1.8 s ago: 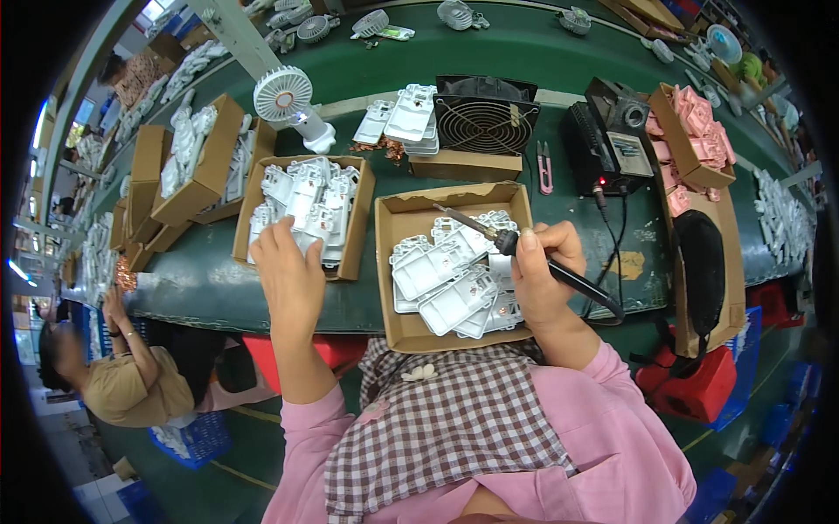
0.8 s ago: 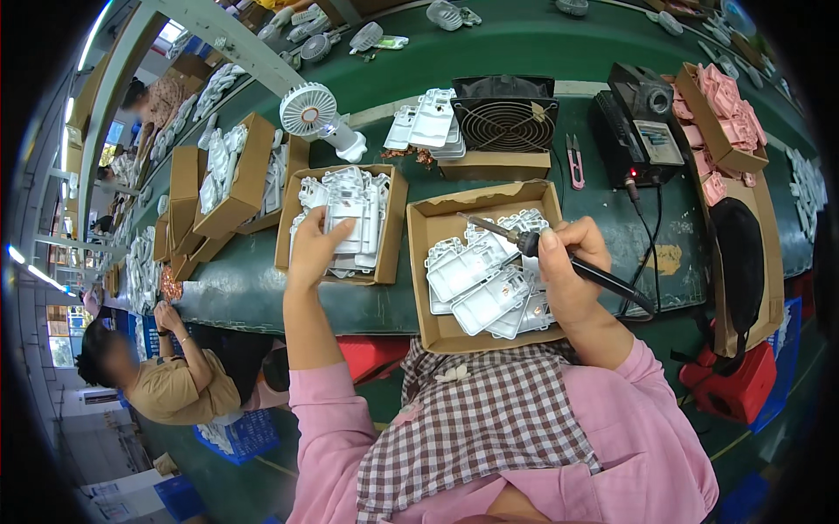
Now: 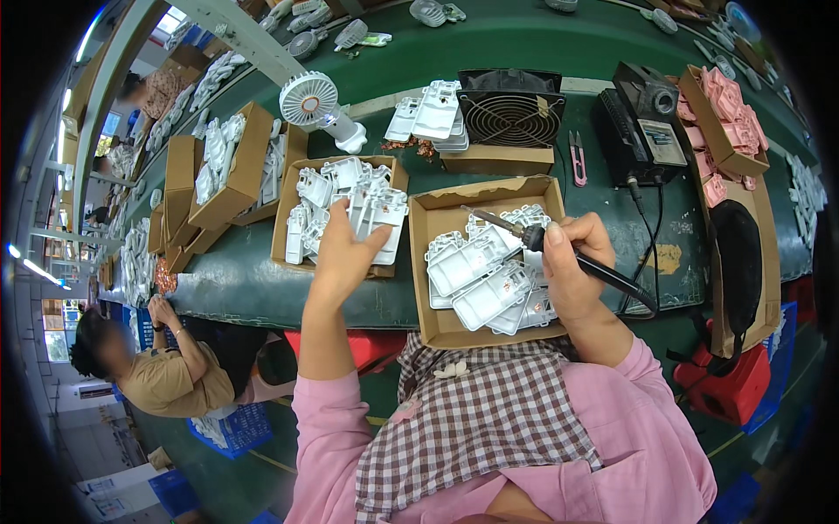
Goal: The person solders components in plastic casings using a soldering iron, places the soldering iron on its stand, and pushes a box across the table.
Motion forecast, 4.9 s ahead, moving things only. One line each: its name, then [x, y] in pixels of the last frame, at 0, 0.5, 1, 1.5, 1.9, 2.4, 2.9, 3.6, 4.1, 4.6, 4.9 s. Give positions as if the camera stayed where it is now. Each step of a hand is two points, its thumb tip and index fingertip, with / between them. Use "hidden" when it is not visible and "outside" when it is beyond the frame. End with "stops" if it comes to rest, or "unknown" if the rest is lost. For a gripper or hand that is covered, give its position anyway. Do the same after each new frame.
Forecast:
black soldering iron: [539, 240] [541, 239] [550, 238] [542, 246] [536, 245] [533, 243] [535, 243] [533, 242] [557, 249] [530, 245] [526, 245]
stack of white plastic casings: [379, 220] [380, 234] [371, 225] [446, 213] [447, 213] [447, 212] [452, 214] [451, 214] [453, 209] [438, 206] [438, 207]
left hand: [380, 227]/[357, 202] [384, 241]/[361, 218] [367, 247]/[377, 200] [474, 228]/[448, 199] unknown
right hand: [545, 232]/[558, 243] [549, 230]/[560, 241] [558, 229]/[569, 239] [549, 242]/[562, 249] [540, 235]/[554, 245] [538, 233]/[551, 244] [539, 234]/[552, 244] [539, 231]/[550, 242] [568, 241]/[578, 255] [537, 234]/[551, 242] [531, 233]/[547, 246]

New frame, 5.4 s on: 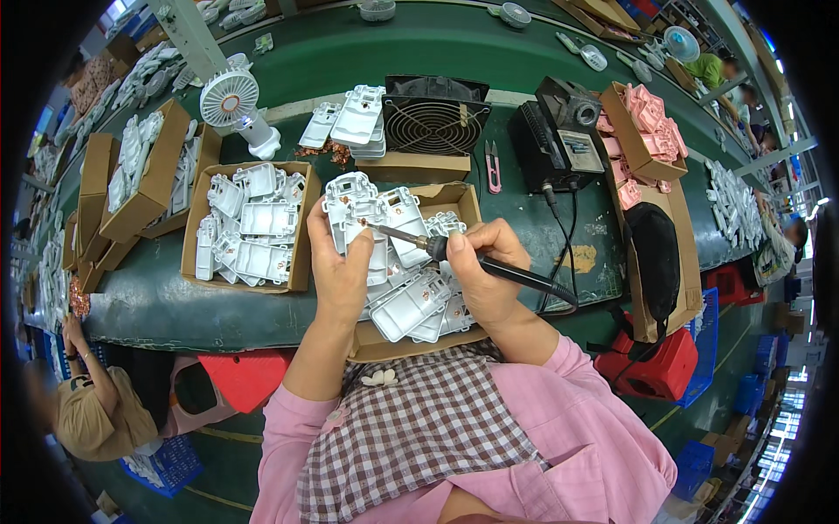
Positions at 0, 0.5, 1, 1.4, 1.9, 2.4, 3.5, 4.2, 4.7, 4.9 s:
black soldering iron: [446, 250] [448, 250] [447, 250] [463, 252] [471, 253] [461, 251] [459, 249] [456, 250] [472, 250] [470, 246]
stack of white plastic casings: [354, 216] [362, 220] [365, 221] [363, 217] [367, 222] [364, 222] [367, 224] [359, 221] [353, 219] [334, 217]
left hand: [365, 234]/[336, 198] [371, 238]/[343, 200] [373, 238]/[346, 199] [385, 236]/[365, 203] [376, 226]/[374, 207] [375, 231]/[364, 207] [374, 237]/[368, 205] unknown
right hand: [452, 238]/[466, 251] [455, 238]/[468, 248] [454, 238]/[468, 249] [471, 242]/[485, 253] [482, 248]/[493, 255] [469, 241]/[483, 250] [471, 238]/[481, 249] [466, 237]/[478, 249] [484, 237]/[494, 248] [481, 238]/[496, 247]

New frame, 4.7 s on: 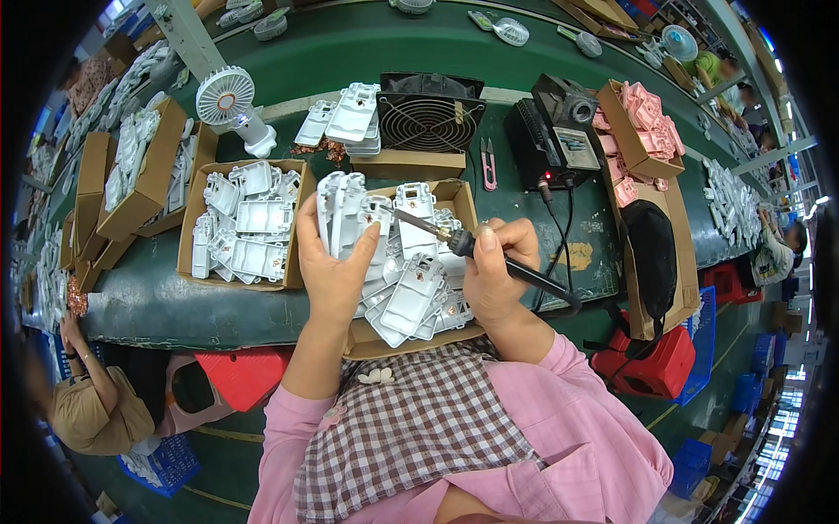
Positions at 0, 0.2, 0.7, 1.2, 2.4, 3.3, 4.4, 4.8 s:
black soldering iron: [467, 246] [465, 243] [448, 245] [446, 242] [449, 242] [457, 246] [445, 244] [448, 243]
stack of white plastic casings: [349, 216] [329, 214] [356, 220] [358, 221] [363, 224] [357, 224] [360, 227] [365, 228]
left hand: [375, 228]/[330, 193] [345, 220]/[320, 200] [361, 227]/[358, 214] [362, 229]/[360, 216] [369, 234]/[365, 215] [355, 221]/[364, 218] [362, 224]/[368, 217] [368, 226]/[373, 220]
right hand: [479, 234]/[490, 245] [476, 235]/[491, 244] [456, 232]/[470, 246] [454, 231]/[468, 244] [459, 229]/[472, 244] [470, 237]/[481, 248] [454, 229]/[467, 246] [459, 228]/[470, 245]

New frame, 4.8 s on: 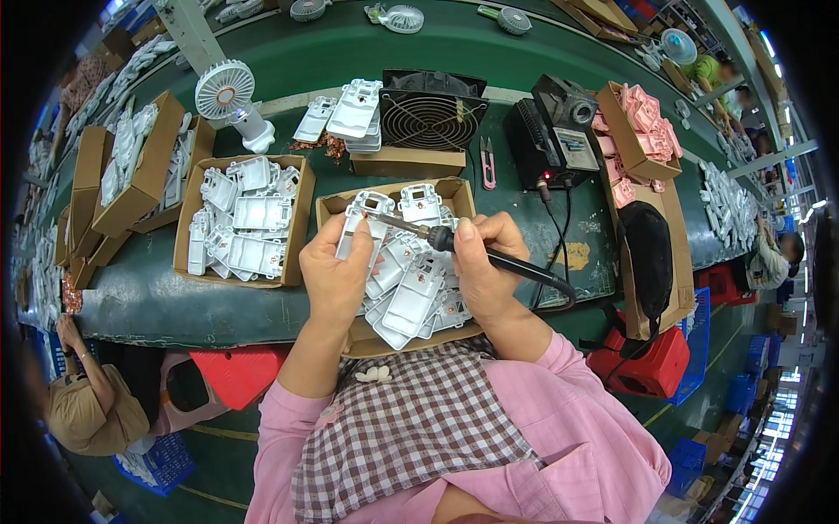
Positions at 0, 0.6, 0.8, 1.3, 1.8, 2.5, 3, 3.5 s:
black soldering iron: [448, 241] [445, 242] [445, 241] [468, 237] [468, 225] [460, 230] [453, 229] [453, 232]
stack of white plastic casings: hidden hidden hidden [243, 241] [243, 241] [225, 248] [230, 231] [207, 240]
left hand: [367, 224]/[372, 217] [367, 224]/[376, 221] [368, 225]/[375, 221] [326, 233]/[312, 208] [286, 274]/[279, 265] [230, 276]/[242, 262] [231, 246]/[244, 226] [209, 245]/[202, 226]
right hand: [459, 226]/[470, 244] [454, 228]/[466, 245] [454, 229]/[466, 244] [481, 225]/[493, 242] [483, 209]/[489, 231] [477, 212]/[485, 233] [464, 212]/[471, 230] [465, 216]/[471, 232]

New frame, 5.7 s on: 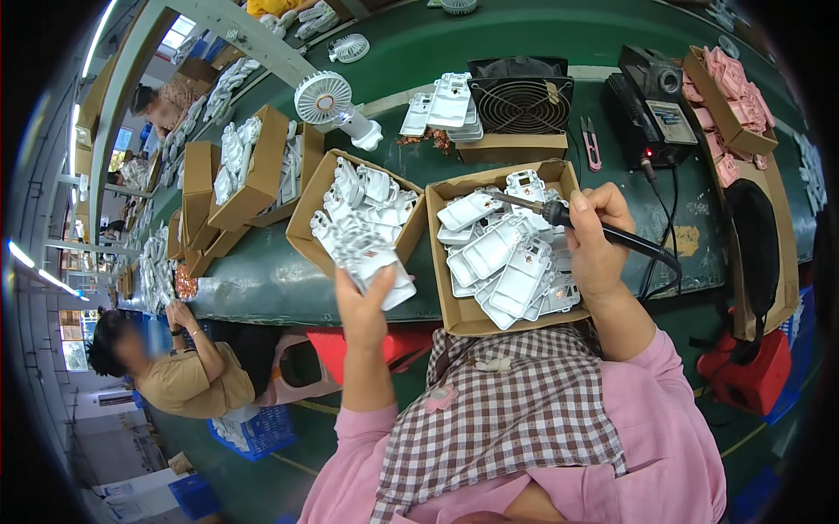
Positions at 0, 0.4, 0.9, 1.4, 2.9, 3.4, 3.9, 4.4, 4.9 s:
stack of white plastic casings: [368, 259] [366, 283] [322, 282] [343, 233] [456, 181] [456, 182] [460, 183] stops
left hand: [380, 267]/[359, 240] [387, 303]/[359, 266] [335, 306]/[333, 266] [355, 258]/[350, 205] [482, 198]/[455, 170] [484, 198]/[455, 172] [485, 199]/[458, 172] stops
right hand: [575, 198]/[583, 216] [582, 200]/[591, 219] [582, 199]/[591, 218] [591, 199]/[600, 213] [579, 213]/[577, 225] [576, 215]/[575, 225] [579, 222]/[577, 227] [572, 219]/[570, 224] [581, 220]/[577, 227]

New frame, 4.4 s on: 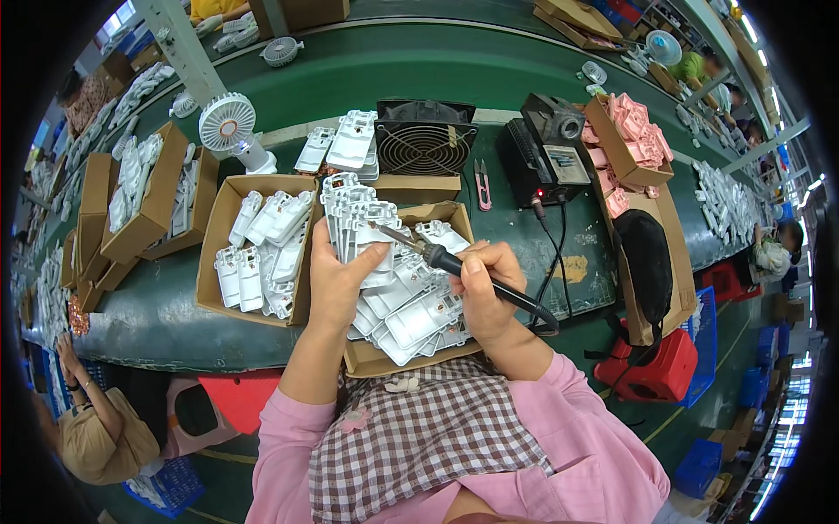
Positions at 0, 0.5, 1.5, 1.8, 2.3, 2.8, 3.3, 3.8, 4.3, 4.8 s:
black soldering iron: [444, 261] [450, 262] [442, 267] [440, 267] [444, 266] [440, 264] [440, 265] [465, 262] [456, 263] [440, 264]
stack of white plastic casings: [359, 225] [359, 227] [341, 219] [341, 219] [342, 219] [346, 218] [348, 219] [324, 213] [351, 218] [348, 220]
left hand: [384, 244]/[356, 213] [385, 245]/[356, 213] [357, 236]/[327, 209] [358, 237]/[328, 208] [359, 237]/[328, 209] [365, 239]/[333, 208] [363, 239]/[336, 209] [350, 230]/[327, 207] [368, 235]/[356, 213] [362, 235]/[350, 219]
right hand: [469, 261]/[466, 265] [478, 262]/[473, 267] [469, 266]/[459, 269] [466, 264]/[457, 270] [470, 264]/[461, 270] [469, 262]/[458, 268] [469, 264]/[459, 268] [497, 270]/[484, 263] [491, 271]/[479, 266] [465, 261]/[459, 268]

